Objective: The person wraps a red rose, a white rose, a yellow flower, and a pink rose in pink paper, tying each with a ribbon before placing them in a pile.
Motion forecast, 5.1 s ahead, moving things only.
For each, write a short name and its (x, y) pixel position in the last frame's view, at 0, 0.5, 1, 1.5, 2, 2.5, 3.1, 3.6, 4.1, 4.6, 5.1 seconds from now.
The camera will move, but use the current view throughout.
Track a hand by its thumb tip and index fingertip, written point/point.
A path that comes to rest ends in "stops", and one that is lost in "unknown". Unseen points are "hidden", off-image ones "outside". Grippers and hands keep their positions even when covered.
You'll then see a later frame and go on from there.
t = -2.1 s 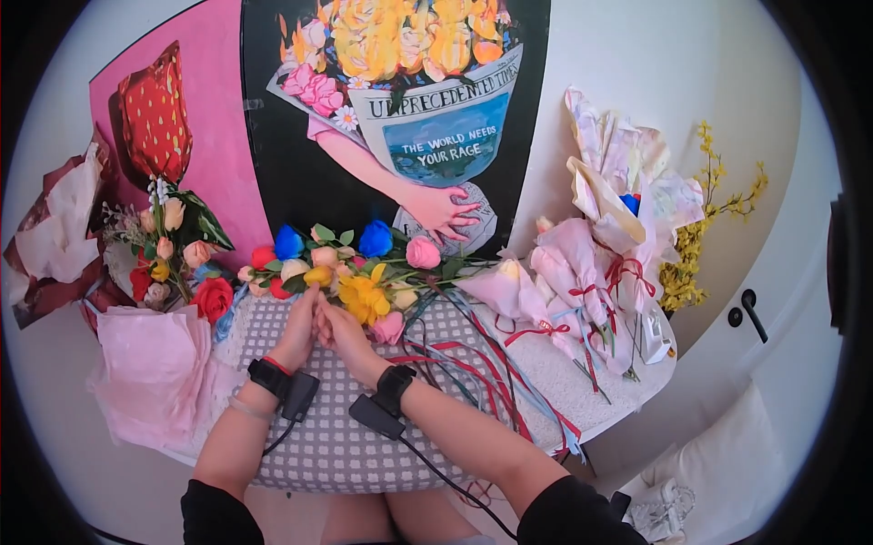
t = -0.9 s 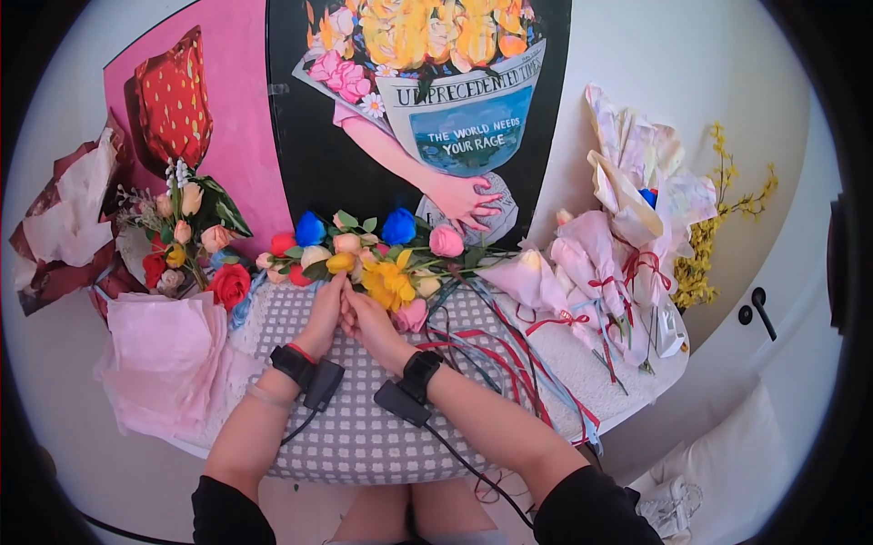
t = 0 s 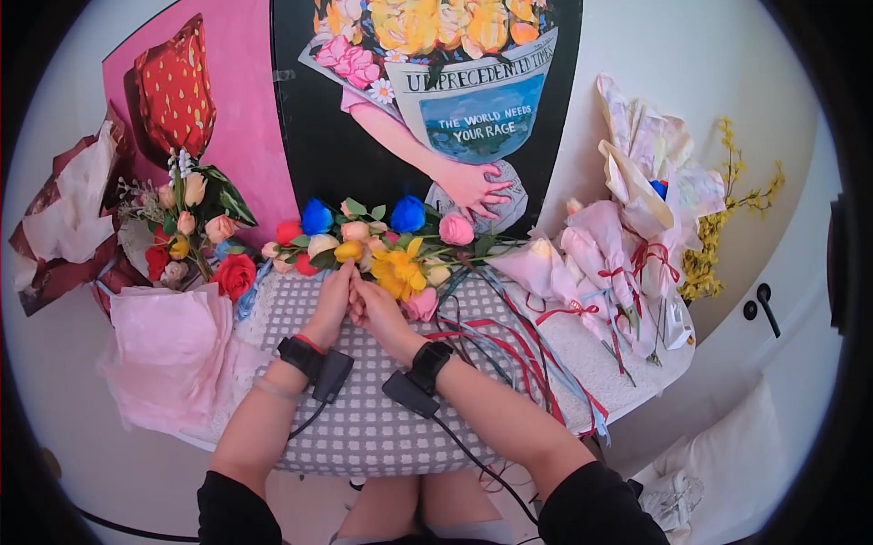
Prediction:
left hand: (350, 258)/(355, 286) (365, 264)/(363, 292) (360, 262)/(363, 286) (359, 261)/(364, 273) (373, 270)/(374, 271) stops

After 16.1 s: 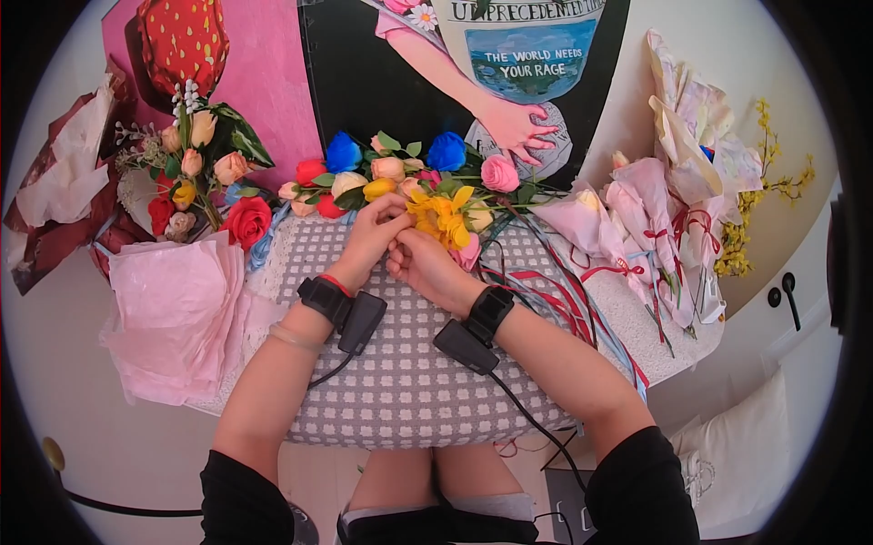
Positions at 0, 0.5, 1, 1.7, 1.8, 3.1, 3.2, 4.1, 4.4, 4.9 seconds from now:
left hand: (410, 215)/(410, 207) (415, 214)/(414, 211) (413, 216)/(414, 212) (413, 216)/(412, 199) (413, 216)/(411, 200) (403, 196)/(412, 213) (390, 189)/(409, 210) (393, 188)/(409, 224) (403, 193)/(409, 229) (408, 200)/(409, 238)

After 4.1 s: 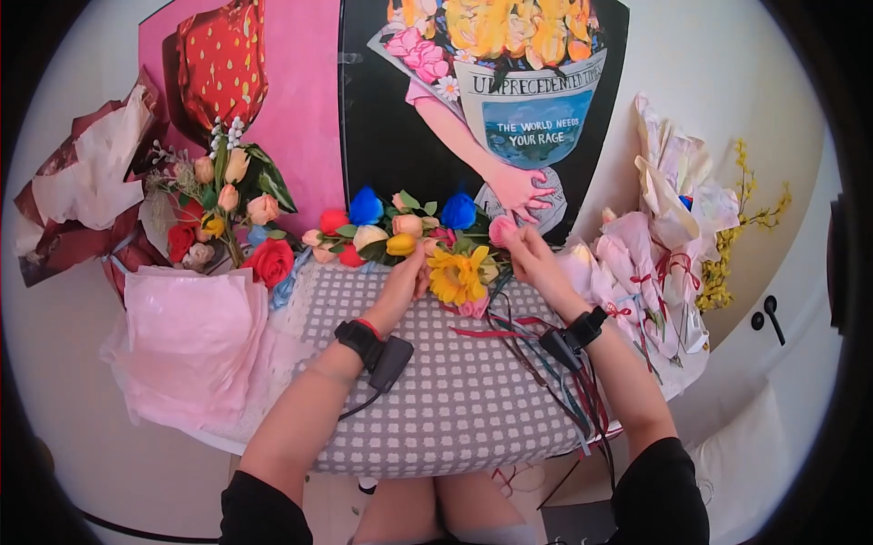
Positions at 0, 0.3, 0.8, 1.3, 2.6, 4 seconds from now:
left hand: (415, 243)/(427, 275) (425, 247)/(428, 280) (432, 254)/(431, 287) (473, 293)/(449, 295) (461, 278)/(456, 281) (467, 281)/(459, 288)
right hand: (506, 236)/(512, 250) (485, 256)/(491, 263) (482, 305)/(490, 287) (492, 276)/(496, 268) (485, 283)/(492, 275) (489, 281)/(491, 275)

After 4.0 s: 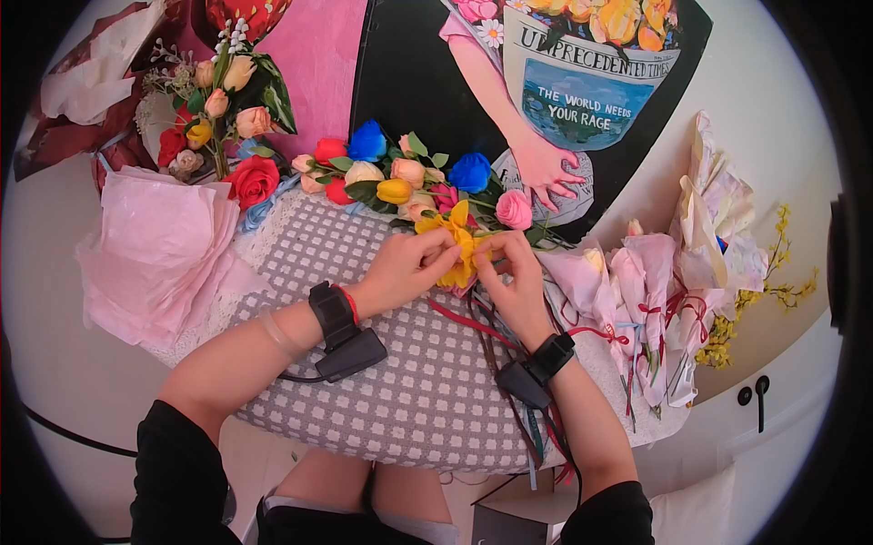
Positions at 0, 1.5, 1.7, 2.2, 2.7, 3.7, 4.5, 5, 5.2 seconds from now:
right hand: (481, 259)/(486, 252) (474, 260)/(493, 238) (473, 260)/(492, 240) (469, 262)/(486, 243) (481, 257)/(488, 242) (477, 263)/(495, 246) (491, 254)/(493, 247) (469, 266)/(480, 250) (465, 269)/(481, 249)

